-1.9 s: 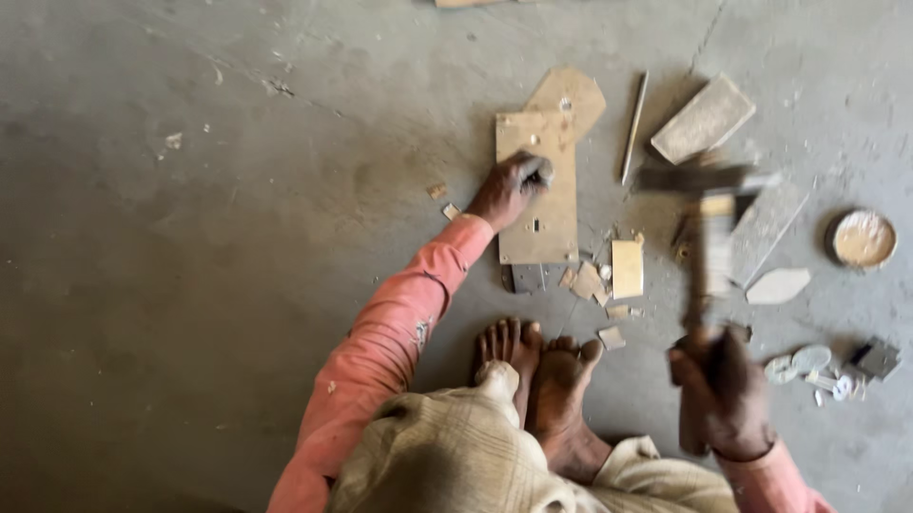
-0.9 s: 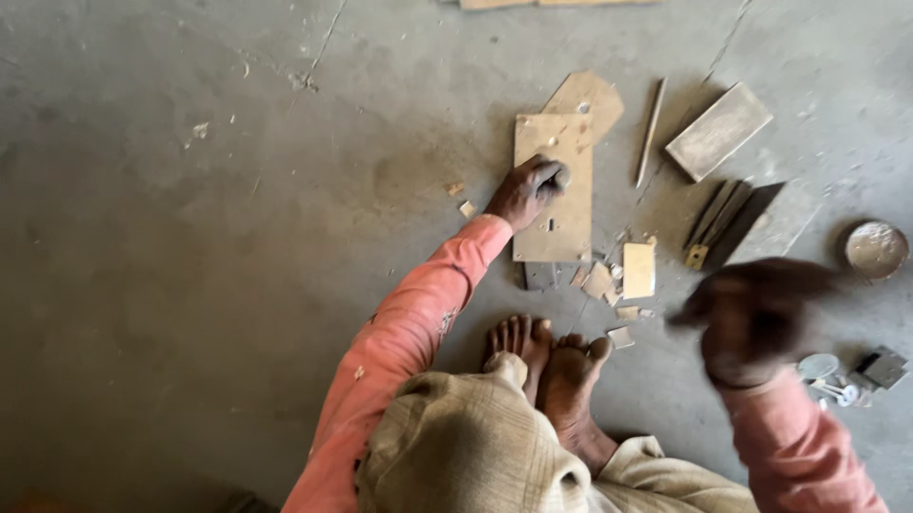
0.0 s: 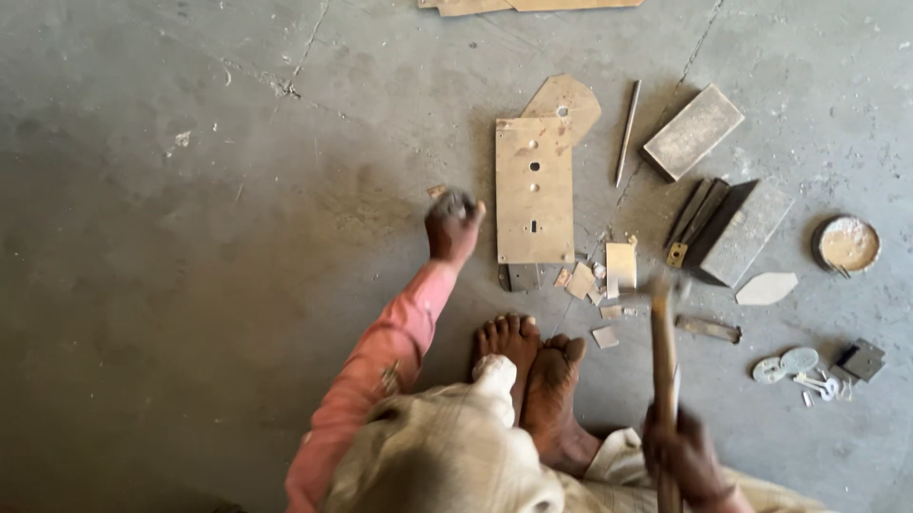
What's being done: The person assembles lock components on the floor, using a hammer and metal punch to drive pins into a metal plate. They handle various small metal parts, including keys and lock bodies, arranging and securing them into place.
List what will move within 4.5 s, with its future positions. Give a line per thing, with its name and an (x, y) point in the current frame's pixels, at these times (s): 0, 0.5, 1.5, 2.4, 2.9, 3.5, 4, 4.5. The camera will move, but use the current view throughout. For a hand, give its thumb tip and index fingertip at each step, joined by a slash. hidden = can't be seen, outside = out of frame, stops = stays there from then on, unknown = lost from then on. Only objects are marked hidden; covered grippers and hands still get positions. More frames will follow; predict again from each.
wooden-handled ball-peen hammer: (665, 378) (648, 401) (593, 248) (601, 322) stops
rectangular brass lock plate with holes: (535, 191) (535, 191) (535, 191) (507, 150) (530, 106) (554, 164) stops
short thick steel punch: (459, 207) (474, 199) (529, 190) (448, 208) (427, 124) (466, 173) (467, 179) (469, 151)
left hand: (485, 204)/(476, 209) (500, 201)/(492, 194) (535, 195)/(534, 180) (454, 183)/(449, 181) (449, 124)/(446, 115) (485, 175)/(480, 180) (485, 184)/(478, 187) (483, 157)/(478, 146)
right hand: (651, 431)/(650, 420) (636, 355)/(671, 346) (608, 291)/(617, 273) (582, 212)/(582, 209) (550, 184)/(553, 165) (594, 191)/(586, 190) (588, 197)/(584, 198) (586, 199)/(582, 202)

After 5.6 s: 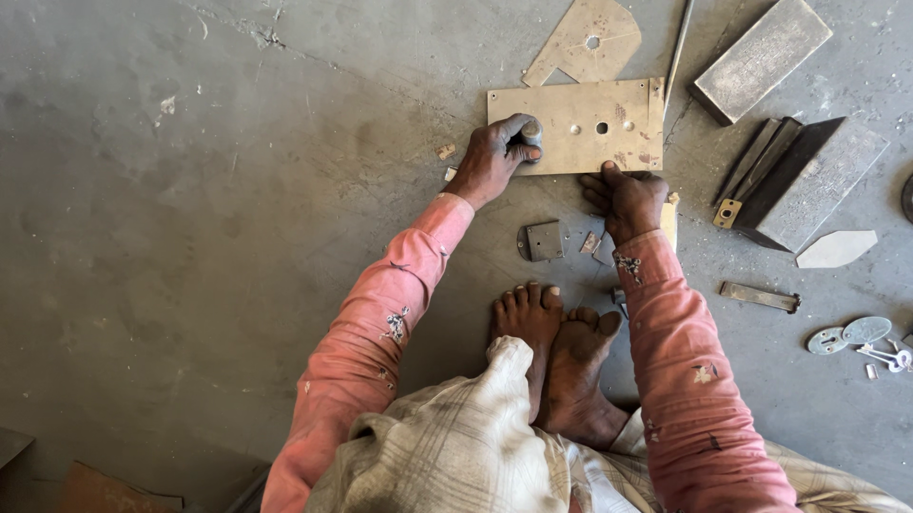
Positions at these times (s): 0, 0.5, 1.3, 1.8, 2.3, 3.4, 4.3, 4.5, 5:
wooden-handled ball-peen hammer: (621, 299) (621, 299) outside (902, 316) (654, 216) (619, 275) stops
rectangular brass lock plate with holes: (575, 128) (579, 133) (579, 133) (579, 133) (579, 133) (588, 112) (527, 100) (512, 104) (513, 117)
short thick steel punch: (531, 134) (536, 147) (540, 157) (542, 159) (545, 153) (486, 119) (436, 89) (437, 90) (457, 92)
left hand: (539, 151)/(536, 132) (537, 162)/(539, 136) (542, 173)/(543, 156) (536, 167)/(544, 151) (542, 164)/(548, 150) (516, 136)/(498, 121) (443, 85)/(436, 87) (441, 84)/(444, 80) (468, 96)/(462, 83)
right hand: (610, 161)/(602, 165) (628, 167)/(620, 173) (739, 335)/(760, 332) (720, 273)/(724, 267) (649, 267)/(659, 271) (661, 320)/(685, 303) (604, 134)/(588, 126) (597, 137)/(593, 138) (572, 159)/(570, 163)

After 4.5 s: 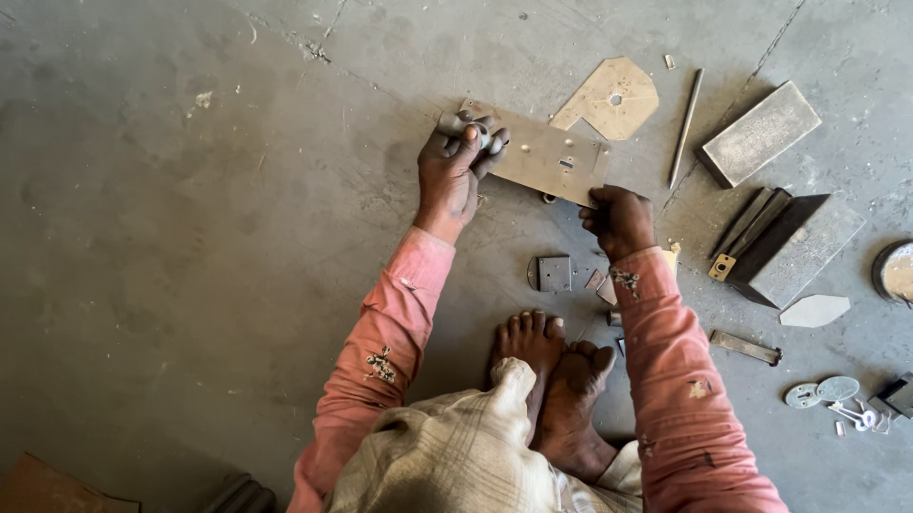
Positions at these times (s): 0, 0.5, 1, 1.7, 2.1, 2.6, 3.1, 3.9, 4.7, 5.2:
wooden-handled ball-peen hammer: (615, 319) (615, 319) (615, 319) (615, 319) (615, 319) hidden hidden hidden (804, 324) (899, 305)
rectangular brass lock plate with holes: (531, 152) (530, 165) (524, 168) (520, 171) (521, 170) (521, 169) (524, 170) (525, 166) (517, 181) (517, 181)
short thick steel punch: (468, 133) (484, 136) (491, 139) (506, 148) (517, 155) (541, 173) (541, 175) (546, 181) (551, 193) (549, 193)
left hand: (473, 127)/(475, 124) (494, 141)/(489, 129) (502, 137)/(498, 133) (520, 156)/(514, 138) (527, 166)/(524, 144) (551, 185)/(547, 171) (553, 188)/(549, 171) (554, 199)/(549, 175) (552, 206)/(556, 189) (550, 210)/(555, 197)
right hand: (602, 191)/(598, 192) (578, 208)/(575, 211) (587, 202)/(584, 205) (575, 208)/(573, 214) (576, 208)/(573, 213) (574, 209)/(574, 213) (575, 209)/(573, 210) (571, 205)/(571, 206) (733, 397)/(744, 389) (734, 335)/(717, 335)

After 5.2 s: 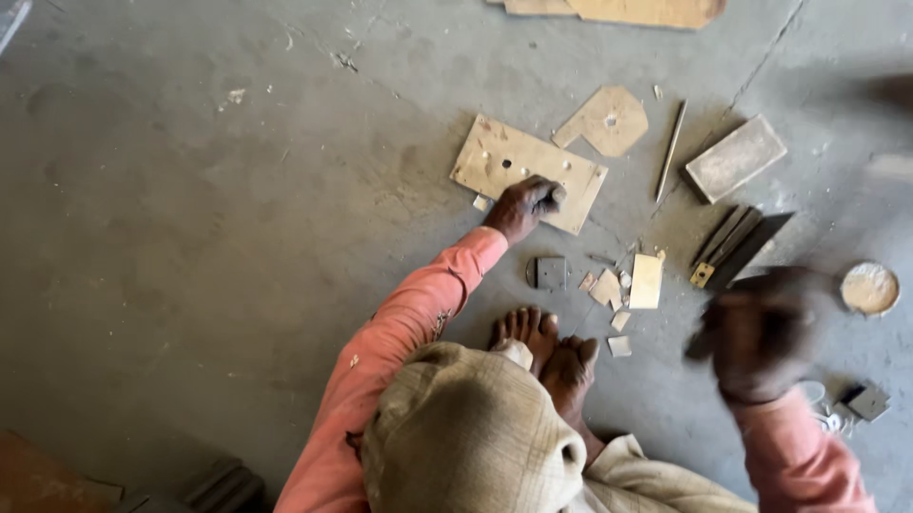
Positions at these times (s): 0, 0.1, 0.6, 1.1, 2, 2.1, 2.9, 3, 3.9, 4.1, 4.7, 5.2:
wooden-handled ball-peen hammer: (849, 242) (836, 342) (699, 258) (628, 253) (678, 291) (678, 291) (678, 291) (678, 291) (678, 291) (666, 400) (762, 235) (751, 252)
short thick steel punch: (553, 197) (552, 204) (561, 197) (550, 198) (554, 222) (561, 233) (498, 277) stops
long thin steel punch: (671, 151) (671, 151) (671, 151) (671, 151) (671, 151) (656, 147) (543, 146) (545, 149) (567, 183) (568, 181) (557, 204) (563, 195)
left hand: (554, 210)/(560, 198) (554, 210)/(558, 198) (555, 209)/(563, 196) (557, 202)/(561, 185) (575, 222)/(569, 227) (584, 228)/(578, 233) (554, 171)/(547, 167) (554, 175)/(549, 167) (559, 196)/(566, 187) (561, 191)/(570, 181) (549, 207)/(565, 194) (555, 200)/(569, 189)
right hand: (719, 315)/(705, 317) (703, 304)/(699, 301) (656, 290)/(663, 299) (636, 316)/(651, 304) (642, 208)/(658, 199) (638, 186)/(650, 181) (574, 213)/(581, 214) (575, 213)/(581, 214) (643, 361)/(677, 345) (634, 438)/(653, 410) (698, 319)/(731, 284) (675, 313)/(692, 265)

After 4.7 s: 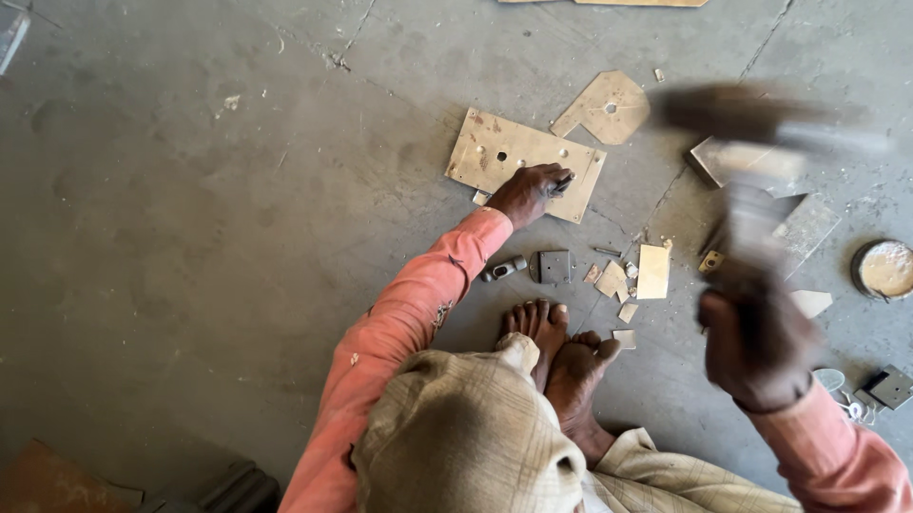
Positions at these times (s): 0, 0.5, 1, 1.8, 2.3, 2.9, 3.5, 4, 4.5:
wooden-handled ball-peen hammer: (753, 221) (746, 237) (674, 355) (691, 285) (688, 225) (654, 379) (646, 372) (649, 467) (651, 429)
rectangular brass lock plate with holes: (525, 165) (525, 165) (525, 165) (525, 165) (525, 165) (526, 158) (588, 140) (590, 154) (584, 156)
long thin steel punch: (561, 184) (566, 174) (570, 136) (560, 151) (564, 173) (608, 156) (514, 53) (505, 181) (480, 161)
left hand: (553, 187)/(569, 173) (559, 180)/(574, 167) (572, 148)/(568, 142) (560, 172)/(554, 167) (560, 184)/(565, 175) (577, 192)/(602, 132) (538, 57)/(540, 51) (520, 181)/(516, 185) (494, 142)/(494, 165)
right hand: (709, 297)/(743, 260) (685, 292)/(701, 242) (667, 389)/(677, 357) (673, 348)/(699, 302) (684, 290)/(684, 248) (642, 394)/(641, 385) (654, 309)/(656, 304) (623, 181)/(611, 186) (607, 190)/(601, 193)

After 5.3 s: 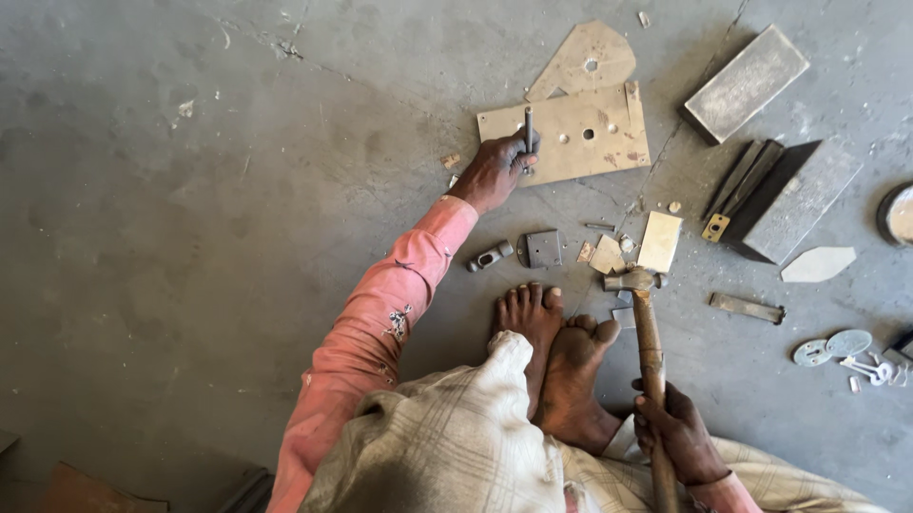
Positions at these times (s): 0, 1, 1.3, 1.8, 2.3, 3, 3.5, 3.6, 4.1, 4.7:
wooden-handled ball-peen hammer: (652, 363) (763, 271) (884, 355) (661, 365) (646, 361) (646, 361) (646, 361) (646, 361) (649, 360) (612, 263)
rectangular brass lock plate with holes: (564, 138) (564, 138) (564, 138) (564, 138) (548, 125) (532, 169) stops
long thin steel punch: (529, 138) (541, 166) (544, 154) (525, 159) (464, 128) (438, 161) (472, 127) (509, 135) (523, 130) (529, 160)
left hand: (535, 157)/(533, 145) (527, 173)/(544, 157) (522, 175)/(544, 160) (526, 159)/(533, 146) (484, 141)/(469, 154) (460, 180)/(450, 181) (496, 139)/(501, 140) (523, 144)/(525, 142) (534, 147)/(530, 133) (531, 171)/(536, 162)
right hand: (640, 398)/(633, 386) (696, 293)/(698, 303) (734, 300)/(736, 305) (654, 401)/(653, 399) (627, 138)/(631, 132) (603, 185)/(602, 188) (603, 182)/(605, 185) (621, 179)/(627, 174) (640, 393)/(634, 379) (640, 301)/(666, 281)

